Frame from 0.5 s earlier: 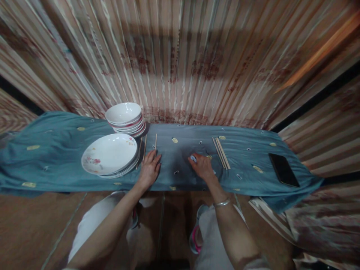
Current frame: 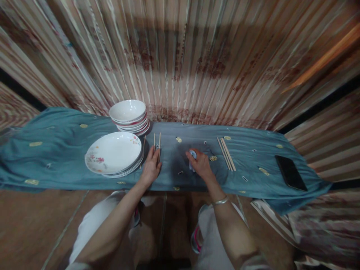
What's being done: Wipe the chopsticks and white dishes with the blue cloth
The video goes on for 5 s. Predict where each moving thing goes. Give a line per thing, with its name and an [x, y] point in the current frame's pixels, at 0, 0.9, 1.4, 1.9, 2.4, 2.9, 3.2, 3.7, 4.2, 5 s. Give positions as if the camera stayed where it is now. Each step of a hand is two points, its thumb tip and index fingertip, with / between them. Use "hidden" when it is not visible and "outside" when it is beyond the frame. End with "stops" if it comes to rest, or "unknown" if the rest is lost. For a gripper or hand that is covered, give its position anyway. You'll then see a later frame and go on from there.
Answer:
pair of wooden chopsticks: [157, 148] [168, 151] [169, 141] [178, 136] [178, 138] [177, 136] [176, 140] [180, 147] [184, 159] [184, 154]
light blue cloth: [192, 157] [184, 157] [184, 156] [183, 155] [176, 151] [171, 152] [171, 151] [174, 154] [189, 147] [183, 152]
left hand: [160, 163]/[160, 149] [160, 160]/[163, 156] [165, 150]/[167, 153] [171, 150]/[174, 152] [173, 152]/[176, 155] [173, 153]/[173, 159] [172, 153]/[173, 160] [176, 160]/[176, 167] [181, 169]/[182, 171] [180, 166]/[182, 169]
right hand: [188, 153]/[188, 153] [191, 143]/[191, 156] unknown

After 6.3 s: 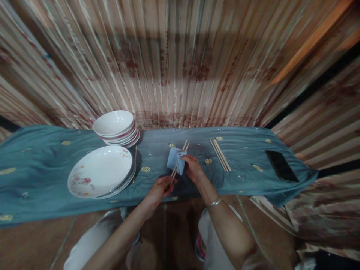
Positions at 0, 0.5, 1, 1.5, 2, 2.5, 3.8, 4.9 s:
pair of wooden chopsticks: [179, 162] [182, 168] [179, 168] [173, 162] [172, 160] [174, 162] [175, 166] [176, 163]
light blue cloth: [176, 160] [187, 152] [184, 153] [170, 164] [166, 167] [169, 165] [176, 160] [176, 161]
left hand: [174, 176]/[177, 182] [176, 183]/[177, 186] [174, 180]/[176, 187] [169, 175]/[171, 181] [166, 174]/[168, 181] [168, 175]/[168, 183] [169, 178]/[170, 185] [169, 179]/[170, 183]
right hand: [180, 157]/[179, 156] [192, 149]/[192, 149] [188, 149]/[188, 150] [173, 160]/[173, 161] [169, 164]/[169, 165] [171, 162]/[172, 161] [180, 156]/[180, 157] [179, 157]/[179, 157]

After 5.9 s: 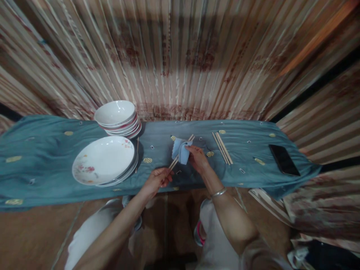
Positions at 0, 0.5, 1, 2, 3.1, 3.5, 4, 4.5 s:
pair of wooden chopsticks: [179, 155] [175, 151] [174, 149] [165, 162] [173, 167] [172, 168] [165, 160] [170, 163]
light blue cloth: [181, 150] [169, 160] [169, 161] [169, 188] [173, 183] [173, 180] [172, 190] [174, 185]
left hand: [172, 169]/[173, 174] [169, 167]/[168, 174] [166, 164]/[167, 172] [168, 160]/[167, 161] [176, 163]/[174, 165] [175, 163]/[172, 164] [169, 156]/[167, 157] [174, 160]/[173, 160]
right hand: [185, 146]/[185, 148] [170, 156]/[171, 157] [170, 157]/[171, 158] [169, 183]/[169, 185] [173, 176]/[173, 177] [172, 174]/[171, 174] [172, 185]/[171, 186] [174, 178]/[173, 179]

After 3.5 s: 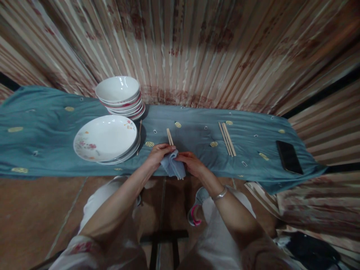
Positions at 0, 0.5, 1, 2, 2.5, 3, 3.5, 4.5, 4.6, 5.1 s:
pair of wooden chopsticks: [174, 153] [167, 144] [172, 148] [170, 145] [170, 144] [171, 147] [172, 148] [172, 150] [173, 152] [170, 148]
light blue cloth: [173, 165] [172, 174] [174, 170] [173, 170] [170, 171] [172, 169] [173, 166] [172, 171] stops
left hand: [178, 148]/[174, 149] [171, 141]/[169, 142] [176, 145]/[175, 146] [173, 142]/[173, 142] [173, 142]/[173, 142] [176, 145]/[176, 145] [177, 146]/[175, 146] [177, 146]/[172, 150] [179, 149]/[174, 152] [174, 145]/[173, 147]
right hand: [173, 159]/[172, 159] [172, 169]/[171, 170] [175, 163]/[174, 164] [173, 164]/[172, 166] [172, 164]/[171, 167] [173, 162]/[173, 165] [173, 158]/[173, 159] [172, 164]/[172, 166] [172, 161]/[173, 164] [172, 165]/[171, 167]

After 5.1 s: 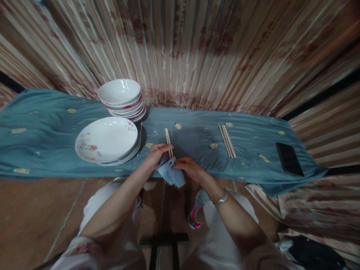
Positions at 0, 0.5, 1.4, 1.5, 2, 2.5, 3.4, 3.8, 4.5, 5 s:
pair of wooden chopsticks: [170, 149] [168, 148] [185, 139] [189, 136] [188, 133] [185, 137] [185, 145] [186, 143] [187, 138] [186, 144]
light blue cloth: [172, 173] [172, 179] [180, 152] [183, 147] [180, 141] [180, 141] [188, 137] [190, 136] [181, 142] [194, 135]
left hand: [174, 146]/[173, 148] [172, 144]/[172, 145] [173, 143]/[172, 142] [175, 147]/[174, 148] [179, 155]/[179, 153] [178, 155]/[178, 158] [177, 156]/[176, 161] [177, 154]/[177, 160] [176, 152]/[174, 157] [177, 155]/[175, 156]
right hand: [172, 167]/[171, 169] [171, 173]/[170, 175] [182, 146]/[182, 148] [186, 141]/[187, 143] [183, 138]/[183, 138] [184, 137]/[183, 137] unknown

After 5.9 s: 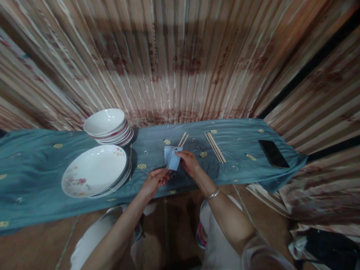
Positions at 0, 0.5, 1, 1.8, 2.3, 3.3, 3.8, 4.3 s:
pair of wooden chopsticks: [176, 154] [172, 149] [176, 151] [171, 165] [179, 158] [209, 148] [210, 147] [212, 146]
light blue cloth: [173, 157] [166, 163] [174, 166] [176, 182] [188, 179] [226, 161] [224, 164] [224, 164]
left hand: [169, 170]/[170, 172] [169, 168]/[168, 171] [164, 163]/[163, 163] [174, 164]/[174, 165] [181, 156]/[179, 156] [209, 147]/[210, 148] [209, 146]/[210, 147] [212, 148]/[212, 146]
right hand: [175, 152]/[175, 154] [167, 160]/[167, 161] [175, 162]/[173, 161] [174, 176]/[176, 177] [186, 173]/[186, 173] [229, 152]/[225, 148] [225, 155]/[220, 150] [224, 155]/[219, 151]

